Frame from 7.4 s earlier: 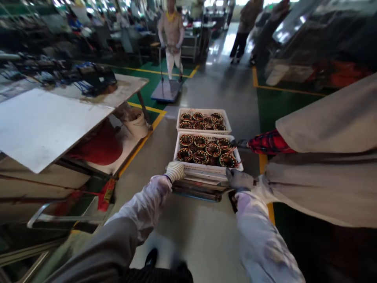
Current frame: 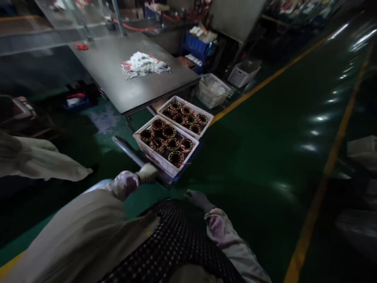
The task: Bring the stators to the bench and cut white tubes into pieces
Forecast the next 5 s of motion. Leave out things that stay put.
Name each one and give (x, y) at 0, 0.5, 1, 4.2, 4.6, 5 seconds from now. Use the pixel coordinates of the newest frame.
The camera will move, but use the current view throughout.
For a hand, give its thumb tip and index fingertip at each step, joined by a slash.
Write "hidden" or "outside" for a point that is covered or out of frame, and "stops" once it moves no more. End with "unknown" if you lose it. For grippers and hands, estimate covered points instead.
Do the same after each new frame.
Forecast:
metal cutting pliers: hidden hidden hidden (161, 62) (168, 62) (168, 68)

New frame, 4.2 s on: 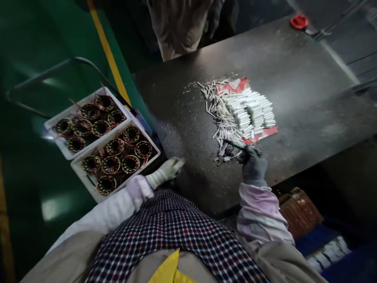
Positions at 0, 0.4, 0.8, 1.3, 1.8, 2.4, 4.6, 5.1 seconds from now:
metal cutting pliers: (234, 145) (235, 161) (223, 158) stops
pair of copper-wound stators: hidden hidden hidden hidden hidden hidden (198, 227) outside
right hand: (246, 145)/(245, 152) (244, 166)/(243, 168) (135, 185)/(140, 186) (142, 153)/(146, 152) (115, 141)/(121, 139) (87, 168)/(94, 165) (197, 227)/(200, 225) outside

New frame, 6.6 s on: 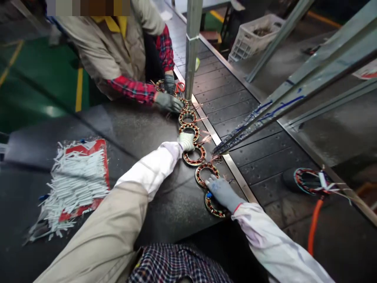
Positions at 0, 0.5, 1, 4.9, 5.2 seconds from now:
copper-wound stator: hidden hidden hidden outside (212, 180)
right hand: (212, 186)/(206, 183) (220, 188)/(210, 184) (75, 282)/(90, 269) outside (206, 190)/(207, 188)

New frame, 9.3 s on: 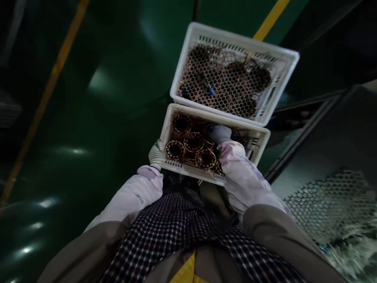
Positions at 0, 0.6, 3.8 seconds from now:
left hand: (159, 140)/(162, 144) (161, 141)/(163, 146) outside

